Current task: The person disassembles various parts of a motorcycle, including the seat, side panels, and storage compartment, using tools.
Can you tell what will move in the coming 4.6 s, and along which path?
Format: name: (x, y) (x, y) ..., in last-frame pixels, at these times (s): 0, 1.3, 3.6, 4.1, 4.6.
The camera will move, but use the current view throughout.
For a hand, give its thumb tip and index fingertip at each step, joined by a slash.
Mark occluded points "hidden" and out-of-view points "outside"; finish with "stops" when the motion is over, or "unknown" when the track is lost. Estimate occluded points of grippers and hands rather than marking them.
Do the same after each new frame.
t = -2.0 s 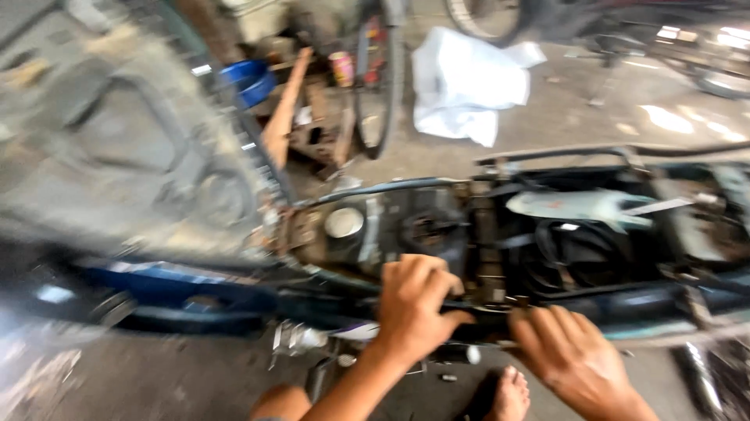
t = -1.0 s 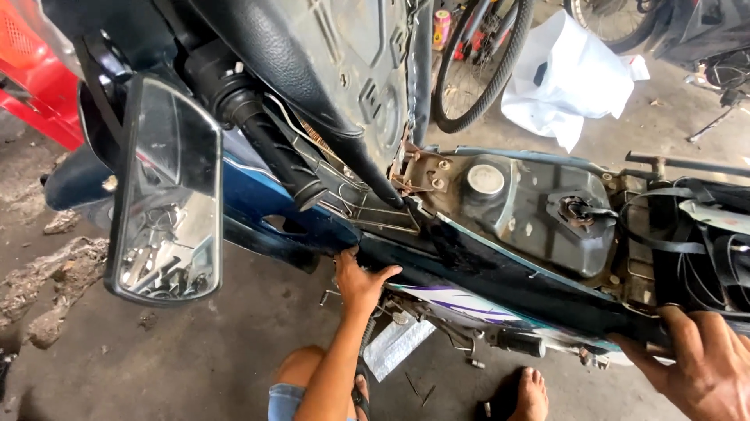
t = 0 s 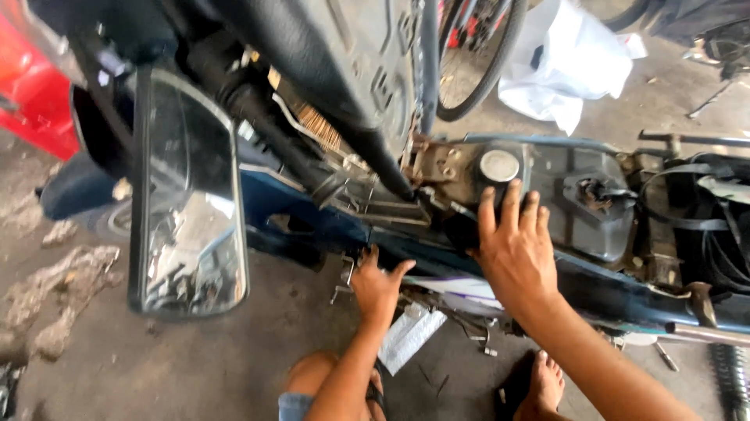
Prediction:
dark blue side panel with white and purple decal: (551, 287) (546, 283) (533, 264) (556, 261) (563, 261)
long screwdriver with metal-capped handle: hidden hidden hidden (456, 335) (447, 316)
left hand: (411, 260)/(376, 246) (400, 245)/(371, 243) (490, 215)/(464, 213) (422, 235)/(387, 228) (423, 237)/(384, 228)
right hand: (469, 248)/(492, 187) (559, 370)/(569, 354) unknown

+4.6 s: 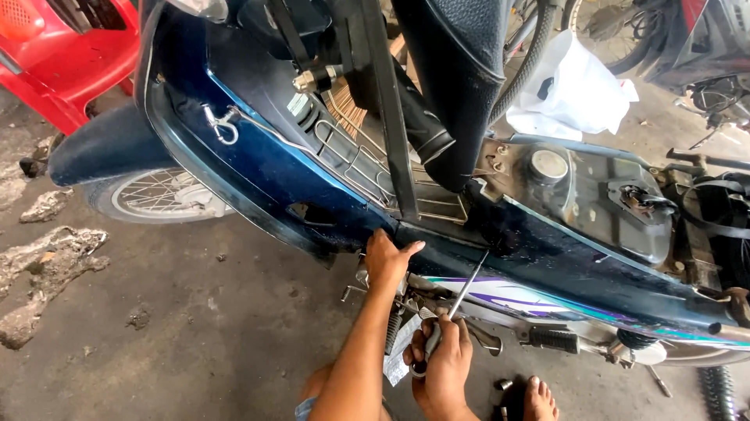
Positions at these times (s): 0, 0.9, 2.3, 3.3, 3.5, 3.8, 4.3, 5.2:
long screwdriver with metal-capped handle: (449, 318) (412, 245) (480, 319) (537, 320) (541, 320) (537, 313) (547, 309) (537, 316)
left hand: (423, 244)/(384, 234) (404, 248)/(382, 243) (456, 270)/(398, 240) (496, 294)/(462, 237) (499, 294)/(462, 237) (497, 290)/(462, 242) (497, 289)/(463, 242) (417, 219)/(419, 241)
right hand: (445, 316)/(436, 314) (418, 231)/(404, 236) (478, 314)/(465, 309) (541, 303)/(524, 321) (546, 303)/(532, 321) (536, 296)/(519, 318) (546, 289)/(542, 312) (511, 295)/(513, 308)

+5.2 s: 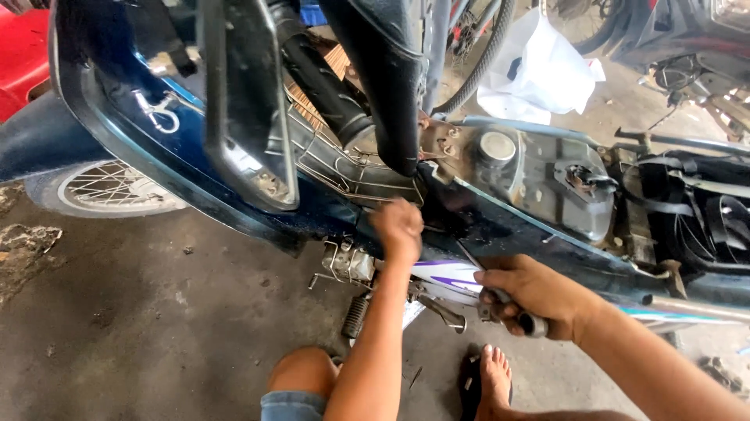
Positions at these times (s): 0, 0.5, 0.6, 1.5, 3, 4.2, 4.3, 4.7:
long screwdriver with metal-capped handle: (498, 292) (512, 285) (508, 289) (483, 262) (489, 258) (497, 263) (498, 260) (485, 280)
left hand: (385, 200)/(387, 223) (404, 214)/(402, 231) (386, 211)/(388, 228) (395, 221)/(357, 227) (398, 224)/(351, 223) (417, 240)/(411, 226) (415, 239)/(411, 222) (438, 258)/(408, 224)
right hand: (474, 274)/(476, 286) (488, 279)/(481, 284) (488, 283)/(483, 287) (486, 286)/(479, 247) (492, 278)/(476, 253) (502, 284)/(486, 256) (503, 283)/(485, 250) (490, 310)/(492, 281)

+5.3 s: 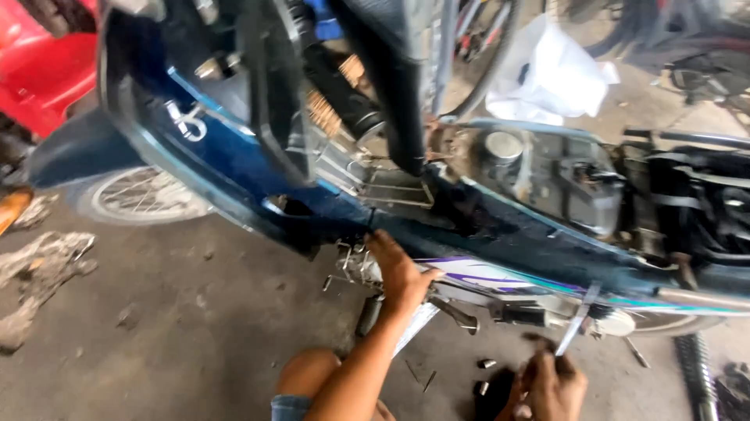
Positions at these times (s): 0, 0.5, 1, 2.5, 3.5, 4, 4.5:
dark blue side panel with white and purple decal: (516, 251) (527, 260) (532, 270) (533, 265) (528, 256) (521, 258) (519, 259)
long screwdriver with metal-capped handle: (566, 339) (662, 351) (692, 346) (509, 190) (583, 264) (598, 277) hidden
left hand: (446, 271)/(385, 228) (416, 236)/(404, 245) (414, 238)/(407, 244) (416, 238)/(408, 256) (481, 289)/(433, 219) (422, 254)/(379, 255) (415, 248)/(368, 246)
right hand: (533, 352)/(525, 345) (711, 331)/(685, 321) (696, 322)/(669, 320) (497, 175)/(501, 188) (578, 273)/(603, 261) (598, 280)/(601, 254) (591, 290)/(613, 246)

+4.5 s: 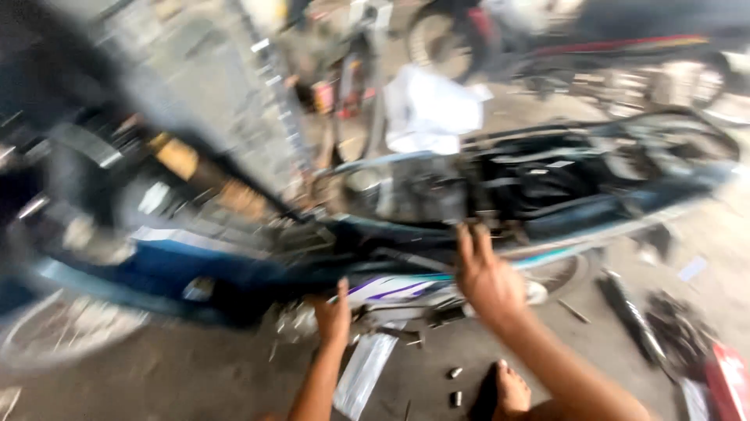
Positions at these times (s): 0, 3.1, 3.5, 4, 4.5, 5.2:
dark blue side panel with white and purple decal: (422, 260) (496, 233) (482, 260) (480, 265) (460, 277) (553, 228)
long screwdriver with metal-capped handle: hidden hidden hidden hidden (511, 303) (591, 256)
left hand: (344, 281)/(307, 294) (477, 236)/(480, 215) (479, 241)/(472, 209) (480, 243)/(466, 215) (467, 245)/(458, 217) (653, 172)/(635, 125)

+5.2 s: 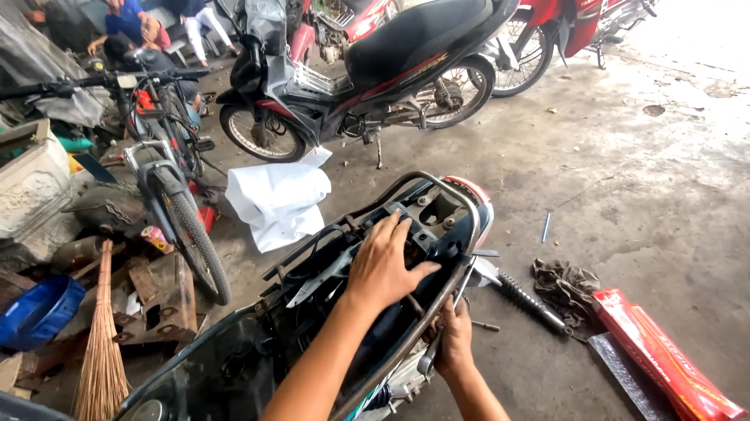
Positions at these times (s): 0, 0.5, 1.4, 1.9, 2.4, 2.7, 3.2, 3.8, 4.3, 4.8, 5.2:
dark blue side panel with white and purple decal: (381, 351) (377, 352) (324, 418) (314, 419) (337, 389) (339, 381) (342, 384) (335, 386) outside (332, 415) (332, 415)
long screwdriver with metal-capped handle: (434, 349) (434, 341) (439, 348) (394, 420) outside (400, 403) (399, 416) outside outside (391, 294) (395, 277)
pale blue-white plastic cover: (322, 281) (322, 281) (322, 281) (322, 281) (322, 281) (322, 281) (322, 281) (322, 281) (322, 281) (322, 281) (295, 254)
black rubber strap: (322, 320) (322, 320) (322, 320) (322, 320) (322, 320) (322, 320) (322, 320) (322, 320) (322, 320) (322, 320) (307, 266)
left hand: (432, 262)/(400, 218) (440, 263)/(413, 219) (384, 321)/(377, 280) outside/(223, 404) outside outside outside outside outside (309, 374)/(311, 339) (310, 291)/(314, 276)
right hand: (449, 296)/(440, 298) (452, 286)/(438, 306) (426, 328)/(418, 333) (390, 383)/(386, 391) (411, 367)/(400, 382) (413, 360)/(394, 361) (409, 373)/(394, 366) (390, 418)/outside outside (371, 296)/(364, 301) (371, 285)/(366, 278)

